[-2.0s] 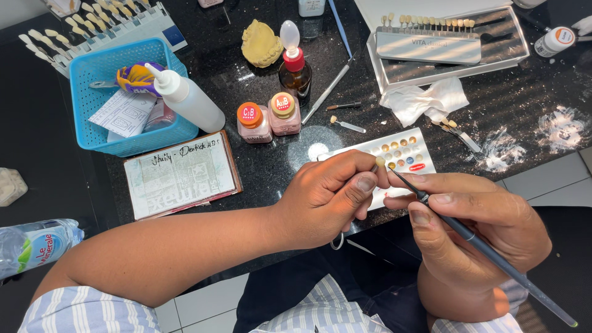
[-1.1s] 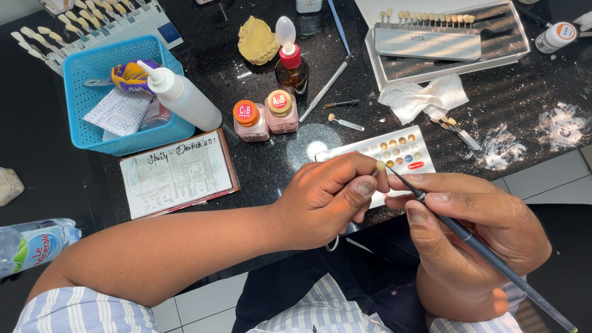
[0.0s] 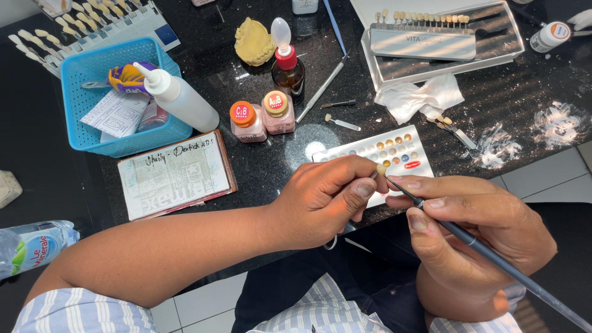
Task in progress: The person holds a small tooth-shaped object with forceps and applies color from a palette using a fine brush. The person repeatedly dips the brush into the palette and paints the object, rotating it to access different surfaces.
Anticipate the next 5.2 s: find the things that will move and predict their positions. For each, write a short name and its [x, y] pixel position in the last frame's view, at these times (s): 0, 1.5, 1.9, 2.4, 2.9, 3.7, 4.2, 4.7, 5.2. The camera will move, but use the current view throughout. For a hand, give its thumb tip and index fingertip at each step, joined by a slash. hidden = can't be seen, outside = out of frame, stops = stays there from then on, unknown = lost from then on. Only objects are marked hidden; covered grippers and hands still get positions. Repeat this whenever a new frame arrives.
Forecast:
fine brush with dark blue handle: [487, 252] [488, 244] [485, 246] [487, 243] [488, 248] [489, 249] [493, 254] [501, 250] [502, 255]
metal locking forceps: [346, 228] [342, 227] [343, 227] [347, 226] [349, 224] [351, 224] [351, 224] [326, 250] [324, 250]
left hand: [372, 184]/[381, 187] [371, 177]/[388, 187] [371, 176]/[389, 187] [375, 181]/[385, 186] [378, 181]/[387, 182] [380, 182]/[387, 179] [379, 182]/[386, 180] [376, 189]/[390, 199] [377, 193]/[390, 201]
right hand: [409, 211]/[434, 190] [417, 196]/[440, 188] [410, 194]/[430, 184] [417, 192]/[436, 184] [413, 194]/[432, 183] [412, 200]/[429, 188] [407, 208]/[425, 197] [426, 207]/[446, 194] [427, 209]/[447, 195]

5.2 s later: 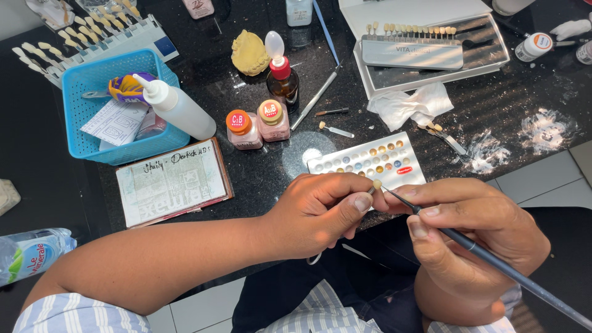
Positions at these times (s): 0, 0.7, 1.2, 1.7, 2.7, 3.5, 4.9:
fine brush with dark blue handle: [487, 257] [487, 254] [492, 231] [473, 255] [431, 258] [429, 251] [440, 253]
metal locking forceps: [317, 255] [321, 255] [350, 221] stops
small tooth-shaped dental crown: [376, 184] [381, 183] [373, 171] [371, 173] [366, 173] stops
left hand: [368, 198]/[382, 206] [371, 199]/[382, 199] [357, 191]/[380, 186] [360, 201]/[371, 202] [358, 196]/[369, 198] stops
right hand: [416, 214]/[434, 199] [414, 219]/[433, 204] [428, 200]/[441, 186] [407, 212]/[427, 198] [371, 218]/[391, 206] [373, 207]/[392, 198] [378, 205]/[395, 201]

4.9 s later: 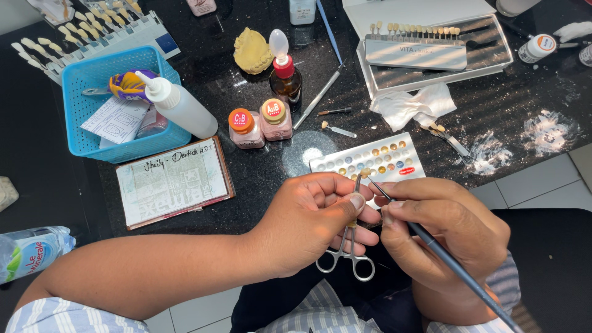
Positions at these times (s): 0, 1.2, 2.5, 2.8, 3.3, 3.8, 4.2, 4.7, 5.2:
fine brush with dark blue handle: [444, 255] [471, 251] [485, 257] [493, 260] [447, 257] [448, 256] [463, 258] [476, 257] [491, 268]
metal locking forceps: [352, 225] [325, 243] [364, 188] [365, 186] [368, 214] [366, 214] [366, 216] stops
small tooth-shaped dental crown: [365, 172] [364, 172] [374, 181] [367, 173] [372, 174] [370, 176] [369, 177] [374, 183] [376, 184]
left hand: [358, 197]/[371, 199] [358, 189]/[378, 200] [362, 193]/[374, 196] [360, 192]/[381, 203] [365, 199]/[381, 207] [365, 199]/[379, 209] [364, 199]/[381, 204] [369, 202]/[388, 211] [370, 202]/[388, 215]
right hand: [381, 206]/[399, 202] [400, 201]/[417, 194] [408, 214]/[425, 203] [413, 221]/[431, 206] [392, 213]/[414, 205] [392, 214]/[411, 205] [393, 212]/[411, 203] [409, 215]/[426, 205] [414, 220]/[432, 208]

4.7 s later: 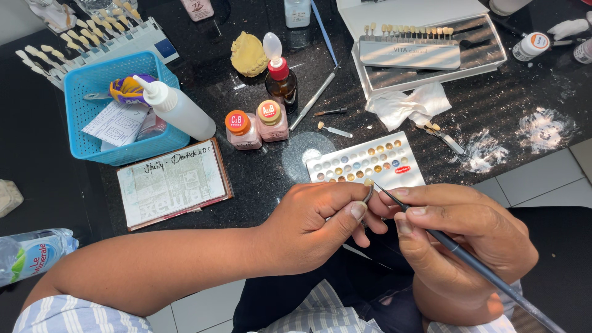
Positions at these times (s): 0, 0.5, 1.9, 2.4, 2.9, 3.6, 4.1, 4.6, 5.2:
fine brush with dark blue handle: [466, 256] [481, 266] [476, 268] [516, 164] [510, 175] [498, 176] stops
metal locking forceps: [364, 219] [363, 219] [358, 222] [343, 205] stops
small tooth-shaped dental crown: [368, 183] [369, 185] [375, 188] [357, 160] [350, 157] [355, 161] stops
left hand: [363, 202]/[382, 211] [364, 202]/[382, 215] [363, 206]/[378, 220] [347, 187]/[363, 200] stops
right hand: [401, 215]/[417, 205] [407, 220]/[423, 208] [409, 219]/[428, 210] [449, 172]/[452, 156] [443, 190]/[442, 180] [438, 186]/[435, 176] [438, 187]/[433, 177] stops

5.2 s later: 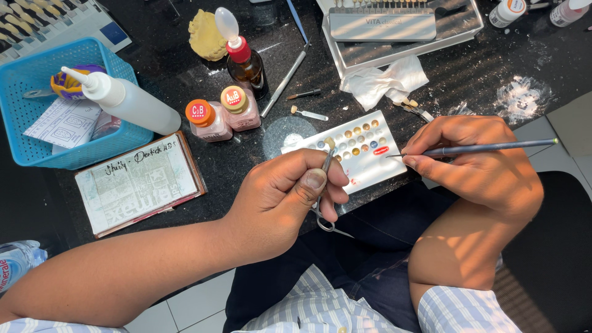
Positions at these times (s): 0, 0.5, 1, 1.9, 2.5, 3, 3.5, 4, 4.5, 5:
fine brush with dark blue handle: [472, 149] [470, 152] [481, 152] [497, 166] [454, 207] [456, 230] [460, 233] [463, 235] [457, 240] [454, 237]
metal locking forceps: [321, 191] [321, 191] [321, 191] [323, 191] [330, 208] [330, 207] [338, 207] [337, 207] [336, 219] [336, 215]
small tooth-shaped dental crown: [330, 142] [331, 143] [332, 144] [333, 144] [345, 163] [344, 168] [356, 189] [355, 190] [350, 175] [348, 171]
left hand: [321, 173]/[340, 184] [321, 174]/[340, 183] [322, 174]/[340, 185] [324, 175]/[344, 184] [333, 190]/[350, 202] [335, 193]/[345, 204] [340, 202]/[363, 201] [340, 204]/[357, 212] [335, 202]/[358, 213] [335, 197]/[357, 207]
right hand: [416, 165]/[410, 154] [414, 167]/[409, 154] [425, 171]/[424, 158] [436, 170]/[453, 158] [398, 193]/[417, 179] [396, 213]/[415, 194] [398, 222]/[417, 204] [408, 226]/[428, 209] [392, 217]/[411, 201] [386, 217]/[402, 202]

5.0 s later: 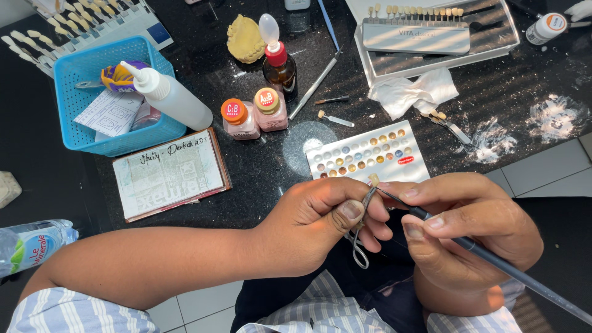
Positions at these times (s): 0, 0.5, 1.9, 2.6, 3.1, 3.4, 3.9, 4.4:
fine brush with dark blue handle: [483, 253] [485, 249] [486, 251] [491, 234] [479, 239] [486, 244] [484, 247] [491, 247]
metal locking forceps: [359, 222] [357, 216] [349, 234] [352, 230] stops
left hand: [360, 204]/[381, 215] [362, 203]/[380, 210] [349, 203]/[370, 228] [348, 200]/[370, 221] [344, 205]/[369, 227] [343, 209]/[365, 230] [344, 208]/[367, 229] [350, 205]/[367, 231]
right hand: [411, 228]/[430, 213] [412, 221]/[433, 210] [418, 223]/[448, 208] [432, 213]/[458, 193] [426, 223]/[445, 203] [432, 221]/[452, 204] [427, 226]/[445, 205] [434, 228]/[451, 207]

